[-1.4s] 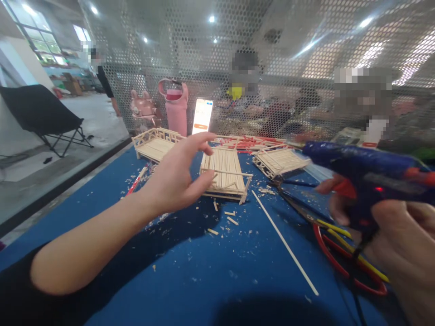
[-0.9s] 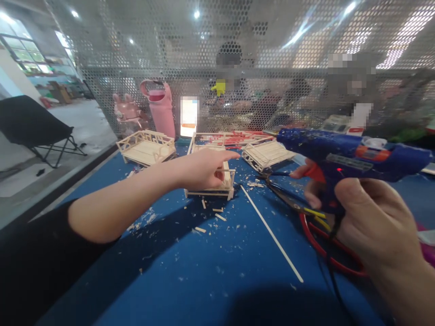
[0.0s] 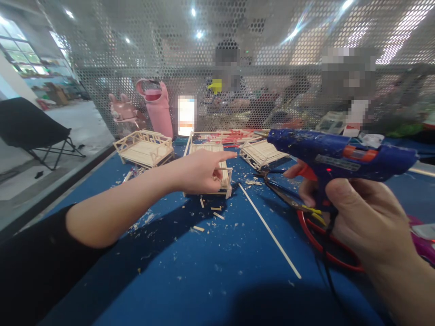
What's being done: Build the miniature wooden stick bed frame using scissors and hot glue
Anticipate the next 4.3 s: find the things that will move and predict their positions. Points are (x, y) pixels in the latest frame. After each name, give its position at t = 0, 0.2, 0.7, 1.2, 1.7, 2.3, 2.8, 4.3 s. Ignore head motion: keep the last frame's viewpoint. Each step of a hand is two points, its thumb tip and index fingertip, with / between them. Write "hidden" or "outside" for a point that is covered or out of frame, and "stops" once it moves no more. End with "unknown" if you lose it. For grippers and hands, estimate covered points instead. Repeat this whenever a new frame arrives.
blue hot glue gun: (338, 157) (338, 157) (330, 120) (272, 146) (279, 149) stops
short wooden stick piece: (219, 216) (219, 216) (219, 216) (219, 216) (219, 216) (222, 192) (217, 180) hidden
left hand: (216, 184)/(237, 153) (214, 162)/(232, 136) (168, 176)/(170, 165) (179, 197)/(184, 185) (177, 199)/(184, 183) (172, 180)/(173, 172) (211, 186)/(232, 145) (213, 179)/(231, 144)
right hand: (327, 178)/(300, 178) (326, 177)/(301, 177) (313, 138)/(313, 132) (278, 150)/(271, 143) (223, 224)/(223, 224) (228, 194)/(229, 200) (224, 183)/(225, 187) (262, 155)/(258, 149)

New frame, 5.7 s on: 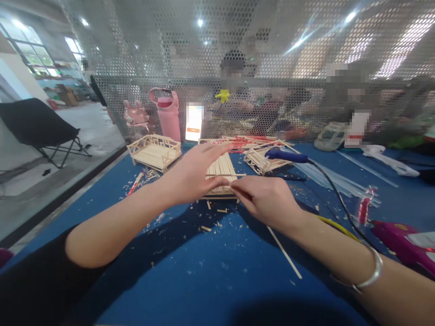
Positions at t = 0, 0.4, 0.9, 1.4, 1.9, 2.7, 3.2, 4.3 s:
blue hot glue gun: (285, 156) (285, 156) (276, 156) (279, 169) (284, 192) (277, 191) (346, 185) (282, 156)
short wooden stick piece: (229, 185) (228, 225) (220, 214) hidden hidden (195, 187) (187, 181) hidden
left hand: (225, 180)/(231, 154) (228, 226)/(226, 233) (221, 215)/(217, 232) (178, 173)/(182, 187) (189, 183)/(192, 193) (193, 187)/(197, 189) (190, 182)/(189, 184) (196, 216)/(199, 221)
right hand: (233, 191)/(231, 193) (233, 227)/(231, 231) (282, 163)/(279, 149) unknown

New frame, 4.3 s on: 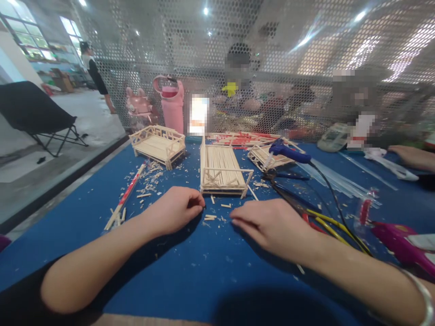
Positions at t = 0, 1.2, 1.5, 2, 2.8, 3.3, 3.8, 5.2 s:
short wooden stick piece: hidden (220, 202) (224, 198) (244, 180) (234, 176) (229, 174) (229, 175) hidden
left hand: (200, 209)/(203, 214) (228, 209)/(219, 208) (226, 201)/(226, 203) (246, 183)/(245, 177) (227, 153)/(236, 143) (223, 177)/(245, 151) (223, 178)/(246, 150) (231, 175)/(231, 177)
right hand: (237, 217)/(232, 221) (219, 204)/(224, 211) (229, 193)/(236, 190) (256, 178)/(255, 184) (246, 179)/(243, 183) (241, 178)/(238, 181) (239, 178)/(237, 182) (251, 183)/(256, 161)

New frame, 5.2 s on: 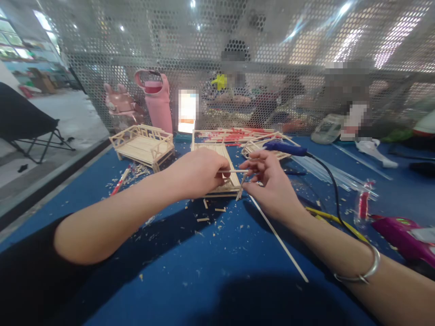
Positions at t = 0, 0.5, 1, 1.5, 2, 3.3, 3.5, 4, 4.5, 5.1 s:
wooden stick bed frame with partial railings: (217, 163) (217, 163) (217, 163) (217, 163) (217, 163) (217, 153) (217, 153) (218, 154) (219, 155) (218, 158)
left hand: (223, 177)/(224, 179) (224, 178)/(220, 182) (226, 177)/(220, 181) (223, 177)/(229, 168) (195, 180)/(202, 172) (224, 183)/(235, 151) (226, 184)/(235, 152) (223, 179)/(218, 184) (222, 173)/(232, 166) (218, 178)/(231, 167)
right hand: (246, 184)/(249, 160) (231, 181)/(237, 162) (230, 179)/(237, 160) (230, 178)/(236, 159) (244, 182)/(243, 160) (232, 188)/(231, 171) (230, 185)/(231, 170) (228, 187)/(230, 171) (237, 196)/(238, 159) (281, 152)/(280, 176)

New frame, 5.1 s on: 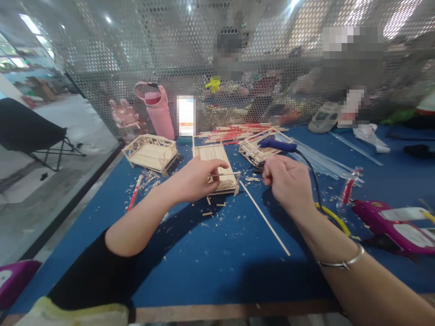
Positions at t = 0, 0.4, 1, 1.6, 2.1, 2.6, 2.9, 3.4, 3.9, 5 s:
wooden stick bed frame with partial railings: (216, 165) (215, 167) (210, 165) (214, 172) (217, 169) (210, 176) (207, 184) (207, 182) (210, 200) (206, 204)
left hand: (217, 181)/(228, 170) (215, 183)/(228, 169) (218, 184)/(228, 165) (197, 200)/(195, 188) (197, 192)/(184, 186) (231, 245)/(234, 218) (221, 230)/(215, 203) (203, 228)/(193, 205) (184, 216)/(182, 212) (209, 227)/(203, 219)
right hand: (265, 158)/(265, 178) (255, 200)/(247, 206) (230, 184)/(228, 189) (244, 190)/(247, 194) (259, 184)/(255, 185) (250, 186)/(246, 184) (246, 188)/(243, 186) (250, 190)/(250, 186) (244, 254)/(241, 247) (222, 195)/(231, 194)

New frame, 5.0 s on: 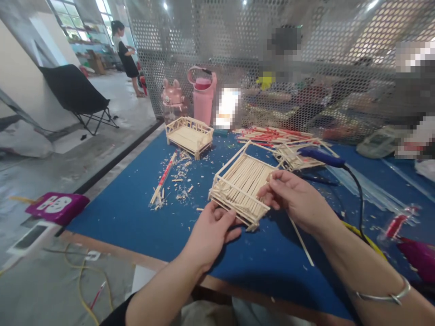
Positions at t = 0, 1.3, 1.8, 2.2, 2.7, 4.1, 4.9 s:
left hand: (241, 208)/(231, 202) (239, 202)/(243, 200) (244, 204)/(248, 199) (234, 200)/(235, 202) (239, 202)/(245, 206) stops
right hand: (265, 180)/(268, 184) (243, 198)/(249, 209) (244, 205)/(249, 213) (268, 183)/(267, 176) (247, 220)/(246, 210) (246, 217)/(249, 211) (246, 213)/(247, 223)

